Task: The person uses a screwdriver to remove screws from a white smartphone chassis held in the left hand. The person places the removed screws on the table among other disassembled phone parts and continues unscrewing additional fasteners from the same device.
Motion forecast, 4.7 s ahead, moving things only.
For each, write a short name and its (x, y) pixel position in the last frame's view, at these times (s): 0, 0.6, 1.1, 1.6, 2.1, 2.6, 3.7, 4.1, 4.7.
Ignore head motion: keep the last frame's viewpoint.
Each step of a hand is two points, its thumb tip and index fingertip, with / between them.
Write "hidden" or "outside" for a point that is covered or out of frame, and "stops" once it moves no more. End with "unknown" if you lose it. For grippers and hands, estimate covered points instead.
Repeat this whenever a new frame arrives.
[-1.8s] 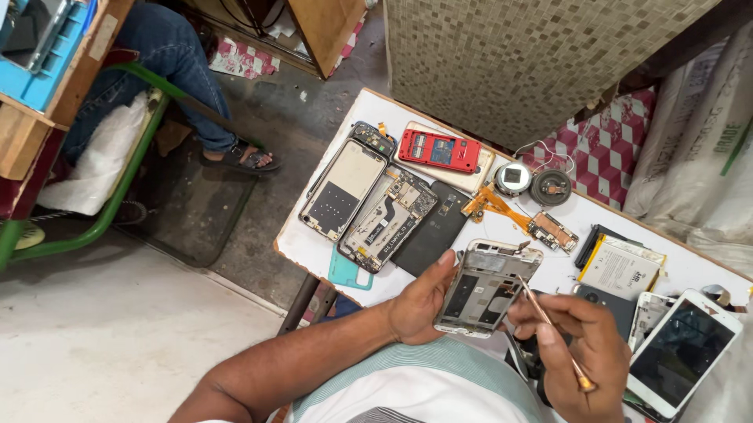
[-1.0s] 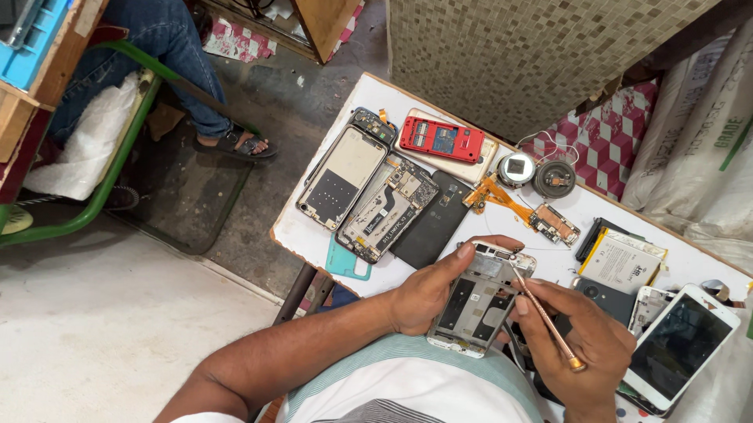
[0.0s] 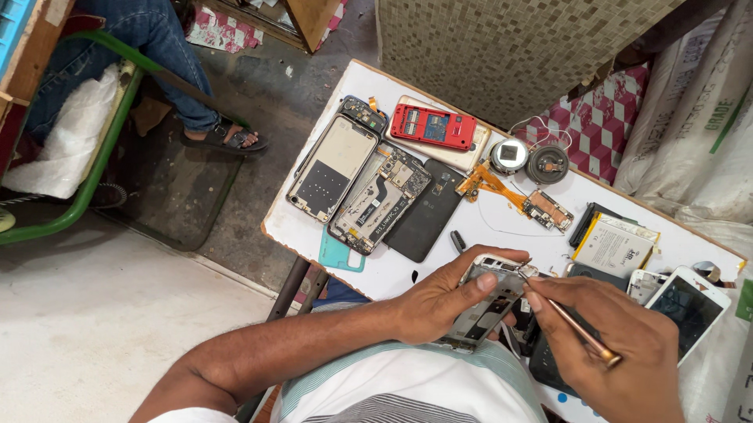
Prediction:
white smartphone chassis: (485, 303) (481, 294) (485, 303) (494, 295) (501, 321) (493, 329) (468, 290) (469, 293) (464, 284)
copper-colored precision screwdriver: (569, 320) (563, 304) (550, 335) (552, 353) (580, 344) (595, 358) (574, 283) (581, 275) (559, 298)
left hand: (490, 276)/(524, 260) (483, 268)/(506, 253) (486, 287)/(504, 264) (487, 314)/(505, 273) (497, 368)/(525, 310) (501, 380)/(517, 315) (466, 251)/(507, 255) (468, 256)/(508, 266) (454, 235)/(500, 256)
right hand: (536, 300)/(539, 283) (532, 285)/(537, 267) (526, 304)/(536, 292) (531, 319)/(539, 305) (578, 348)/(570, 332) (581, 353)/(579, 342) (546, 267)/(540, 260) (549, 265)/(540, 259) (531, 278)/(529, 265)

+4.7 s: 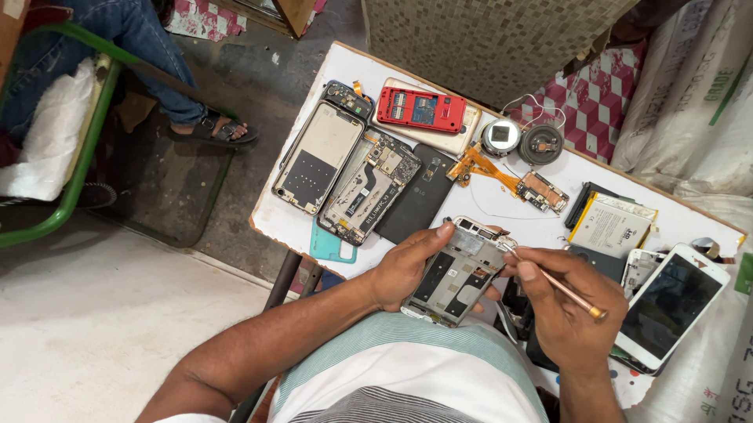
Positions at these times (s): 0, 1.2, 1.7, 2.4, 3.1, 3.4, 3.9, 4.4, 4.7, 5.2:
white smartphone chassis: (459, 273) (461, 284) (466, 289) (467, 280) (464, 281) (458, 278) (459, 279) (460, 279) (466, 280) (469, 276)
copper-colored precision screwdriver: (555, 283) (567, 242) (578, 260) (582, 274) (551, 300) (543, 295) (545, 283) (538, 290) (543, 297) (532, 294)
left hand: (448, 222)/(495, 243) (454, 237)/(490, 261) (459, 251)/(487, 262) (452, 239)/(492, 238) (452, 242)/(492, 242) (448, 234)/(485, 240) (448, 231)/(481, 222) (458, 239)/(480, 226) (471, 250)/(485, 231) (475, 250)/(488, 216)
right hand: (526, 264)/(525, 251) (539, 239)/(525, 240) (546, 257)/(537, 255) (563, 269)/(547, 258) (517, 277)/(526, 265) (512, 274)/(521, 262) (513, 269)/(516, 254) (507, 272)/(513, 259) (515, 276)/(522, 262) (508, 259)/(516, 249)

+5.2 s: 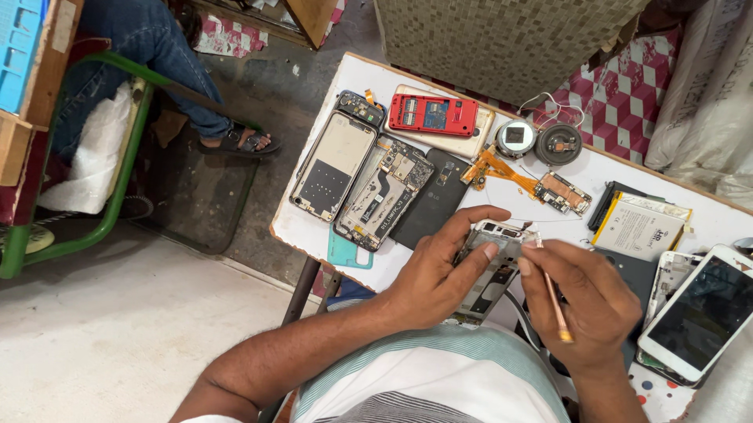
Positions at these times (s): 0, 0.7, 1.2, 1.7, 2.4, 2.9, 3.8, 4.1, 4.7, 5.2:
white smartphone chassis: (485, 276) (484, 277) (492, 282) (499, 280) (517, 290) (508, 280) (497, 277) (504, 280) (455, 244) (448, 247)
copper-colored precision screwdriver: (552, 294) (574, 290) (594, 275) (580, 257) (568, 234) (589, 272) (585, 291) (564, 276) (614, 256) (621, 270)
left hand: (491, 250)/(503, 215) (495, 253)/(508, 234) (494, 260)/(511, 247) (488, 254)/(508, 245) (495, 266)/(513, 260) (492, 253)/(510, 246) (488, 241)/(506, 231) (494, 248)/(513, 237) (443, 210)/(453, 185) (460, 225)/(456, 196)
right hand: (526, 259)/(533, 248) (538, 263)/(555, 255) (551, 265)/(553, 254) (539, 258)/(538, 249) (541, 244)/(533, 248) (546, 264)/(550, 252) (543, 270)/(550, 261) (526, 261)/(536, 244) (598, 252)/(577, 252) (613, 271)/(599, 281)

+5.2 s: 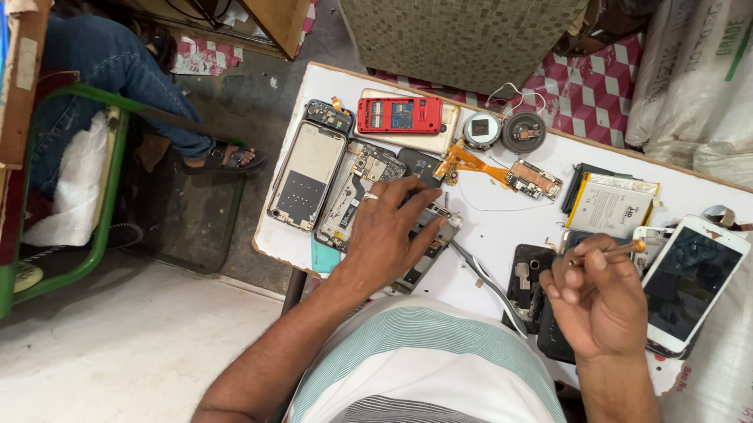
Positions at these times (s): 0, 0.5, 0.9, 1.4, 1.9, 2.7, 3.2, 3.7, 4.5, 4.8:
copper-colored precision screwdriver: (606, 254) (581, 269) (573, 274) (579, 272) (574, 272) (583, 271) (574, 274) (565, 273) (532, 247) (488, 214)
left hand: (442, 223)/(436, 194) (464, 213)/(439, 200) (460, 206)/(456, 203) (458, 180)/(465, 176) (451, 194)/(452, 191) (460, 179)/(459, 178) (457, 178)/(454, 173) (458, 190)/(454, 185) (455, 160)/(455, 150) (441, 170)/(440, 155)
right hand: (598, 255)/(585, 266) (587, 258)/(553, 252) (567, 268)/(554, 261) (591, 263)/(570, 268) (580, 266)/(563, 268) (591, 266)/(569, 266) (584, 269)/(564, 269) (570, 267)/(551, 268) (519, 248)/(514, 230) (468, 213)/(467, 201)

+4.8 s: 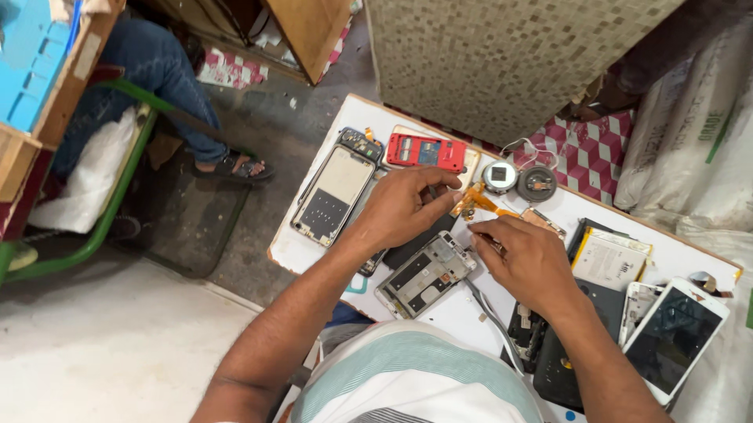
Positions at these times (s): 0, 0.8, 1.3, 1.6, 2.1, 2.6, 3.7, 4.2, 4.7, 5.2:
copper-colored precision screwdriver: (492, 243) (515, 239) (533, 253) (545, 272) (530, 292) (548, 296) (547, 294) (551, 297) (547, 298) (546, 305)
left hand: (456, 198)/(455, 184) (472, 225)/(470, 212) (470, 215)/(468, 210) (477, 219)/(470, 209) (482, 223)/(492, 204) (495, 242)/(503, 232) (507, 258)/(517, 249) (503, 257)/(507, 243) (501, 254)/(505, 243) (507, 274)/(517, 262)
right hand: (474, 241)/(473, 230) (505, 240)/(504, 227) (520, 253)/(521, 237) (534, 271)/(537, 255) (519, 290)/(525, 275) (537, 290)/(550, 282) (538, 294)/(547, 281) (551, 297)/(552, 283) (538, 298)/(548, 285) (541, 299)/(537, 291)

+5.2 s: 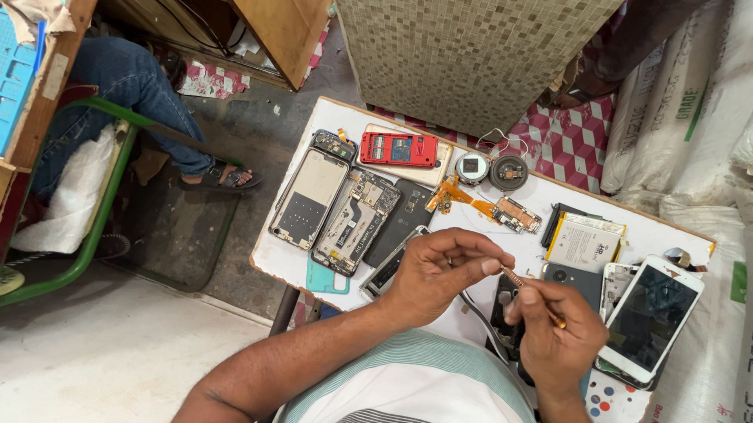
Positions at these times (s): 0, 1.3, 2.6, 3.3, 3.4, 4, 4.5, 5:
white smartphone chassis: (386, 271) (434, 266) (473, 312) (469, 312) (468, 313) (464, 305) (453, 312) (456, 311)
copper-colored precision screwdriver: (532, 296) (541, 304) (534, 323) (552, 328) (554, 332) (558, 319) (562, 284) (558, 281)
left hand: (489, 269)/(499, 256) (437, 299)/(436, 223) (471, 273)/(489, 243) (479, 287)/(481, 248) (481, 289)/(485, 256) (477, 289)/(490, 263) (477, 284)/(488, 273) (477, 285)/(487, 281)
right hand: (527, 290)/(523, 283) (535, 304)/(535, 297) (515, 303)/(531, 299) (528, 305)/(550, 298) (528, 307)/(551, 305) (530, 295)/(544, 297) (537, 281)/(539, 271) (530, 281)/(528, 270)

